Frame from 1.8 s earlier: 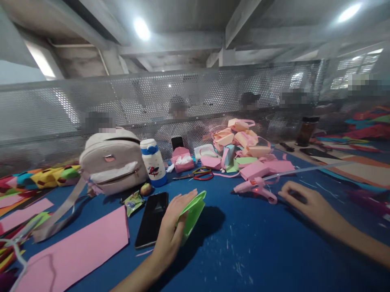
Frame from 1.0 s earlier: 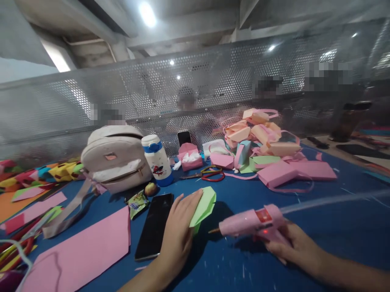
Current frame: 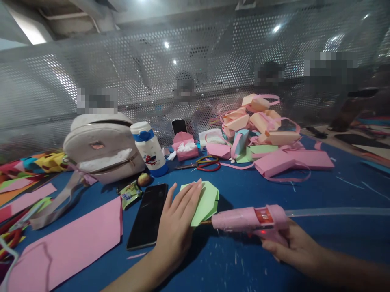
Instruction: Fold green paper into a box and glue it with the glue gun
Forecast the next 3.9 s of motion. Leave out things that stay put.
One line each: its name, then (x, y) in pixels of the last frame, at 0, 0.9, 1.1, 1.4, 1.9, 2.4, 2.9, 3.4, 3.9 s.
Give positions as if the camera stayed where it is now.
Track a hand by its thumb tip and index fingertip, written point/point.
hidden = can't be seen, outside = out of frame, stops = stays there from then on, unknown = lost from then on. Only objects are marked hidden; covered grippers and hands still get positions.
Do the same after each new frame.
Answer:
pink hot glue gun: (256, 221) (251, 219) (250, 219) (250, 218) (251, 218) (253, 216) (254, 213) (256, 211) (259, 208)
left hand: (192, 212)/(203, 186) (196, 214)/(203, 186) (198, 217)/(203, 187) (197, 216)/(204, 186) (196, 214)/(203, 186) (190, 213)/(203, 186) stops
right hand: (254, 246)/(243, 239) (253, 240)/(245, 237) (253, 240)/(247, 237) (252, 241)/(245, 238) (252, 240)/(248, 237) (251, 238)/(249, 235) (254, 234)/(252, 233) (254, 231)/(252, 233) (259, 226)/(253, 227)

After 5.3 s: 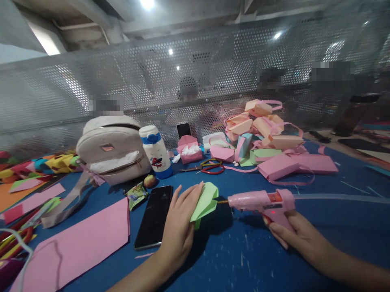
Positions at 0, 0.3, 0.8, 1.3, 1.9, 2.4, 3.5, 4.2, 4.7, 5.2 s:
pink hot glue gun: (266, 204) (265, 203) (267, 207) (267, 207) (265, 203) (270, 212) (263, 222) (260, 225) (261, 221) (266, 216)
right hand: (265, 221)/(262, 227) (265, 219)/(263, 227) (265, 225)/(265, 231) (265, 225)/(265, 230) (263, 222)/(264, 230) (265, 232)/(264, 235) (260, 245)/(260, 247) (259, 247)/(250, 241) (259, 244)/(260, 246) (262, 236)/(261, 243)

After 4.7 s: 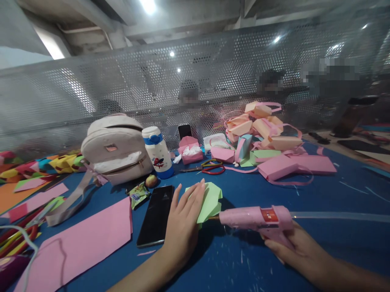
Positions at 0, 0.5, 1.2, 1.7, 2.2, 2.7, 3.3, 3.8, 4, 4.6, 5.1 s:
green paper box: (209, 202) (208, 201) (206, 200) (206, 201) (206, 201) (204, 201) (207, 202) (205, 201) (205, 201) (194, 212) (196, 217)
pink hot glue gun: (261, 220) (265, 215) (267, 209) (266, 206) (264, 205) (266, 206) (265, 204) (263, 204) (266, 205) (273, 180) (295, 200)
left hand: (197, 209)/(207, 184) (199, 210)/(206, 184) (195, 209)/(203, 184) (194, 210)/(203, 184) (194, 211)/(203, 184) (192, 208)/(203, 182) (196, 211)/(206, 185) (193, 210)/(204, 184) (194, 209)/(205, 185) (185, 201)/(191, 191) (186, 203)/(192, 198)
right hand: (259, 241)/(260, 243) (262, 234)/(261, 241) (267, 227)/(263, 229) (264, 224)/(262, 232) (263, 222)/(265, 234) (268, 224)/(265, 229) (266, 220)/(262, 227) (266, 222)/(262, 232) (266, 223)/(265, 233) (269, 188)/(274, 202) (298, 203)/(299, 215)

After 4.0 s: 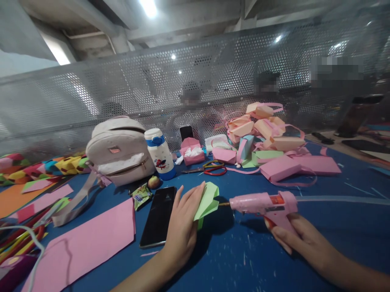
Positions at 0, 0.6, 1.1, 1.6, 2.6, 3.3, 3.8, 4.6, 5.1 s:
green paper box: (207, 202) (197, 212) (198, 218) (198, 220) (208, 255) (212, 248) (209, 251) (208, 261) (209, 263)
pink hot glue gun: (268, 206) (273, 180) (295, 198) (294, 196) (316, 217) stops
left hand: (196, 210)/(206, 186) (187, 202)/(193, 192) (188, 204)/(194, 199) (188, 205)/(195, 202) (200, 243)/(217, 224) (198, 230)/(196, 230) (197, 234)/(196, 238) (199, 244)/(201, 257) (201, 244)/(202, 257)
right hand: (268, 224)/(268, 235) (272, 189)/(277, 203) (301, 205)/(302, 217) (314, 217)/(307, 212) (208, 227)/(206, 232) (207, 226)/(212, 229) (209, 228)/(214, 233) (206, 250)/(210, 251) (205, 256)/(208, 251)

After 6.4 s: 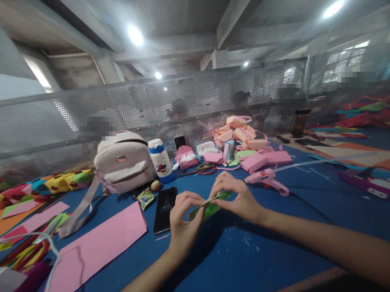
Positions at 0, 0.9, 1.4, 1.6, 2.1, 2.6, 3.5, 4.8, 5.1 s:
green paper box: (210, 208) (209, 203) (206, 201) (208, 202) (210, 203) (210, 204) (213, 210) stops
left hand: (204, 203)/(206, 209) (200, 197)/(200, 204) (198, 193)/(196, 199) (198, 194)/(197, 201) (198, 196)/(197, 202) (197, 195)/(197, 201) (200, 199)/(201, 204) (202, 200)/(204, 205) (202, 201)/(205, 205)
right hand: (209, 201)/(210, 201) (211, 190)/(213, 190) (212, 185)/(213, 184) (212, 187)/(214, 188) (213, 186)/(214, 188) (213, 190)/(215, 188) (213, 190)/(215, 192) (213, 195)/(214, 196) (212, 196)/(214, 198)

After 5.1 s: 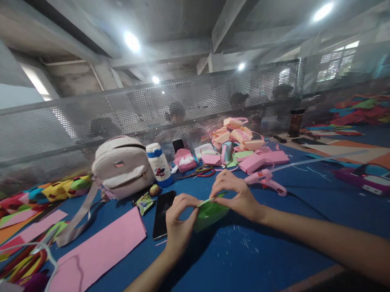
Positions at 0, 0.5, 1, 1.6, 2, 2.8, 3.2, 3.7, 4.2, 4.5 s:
right hand: (209, 199)/(211, 201) (209, 193)/(212, 195) (210, 192)/(213, 193) (210, 193)/(212, 194) (210, 195)/(211, 196) (209, 198)/(211, 199) (208, 199)/(210, 201) (207, 202)/(209, 203) (206, 206)/(208, 207) (205, 208)/(206, 209)

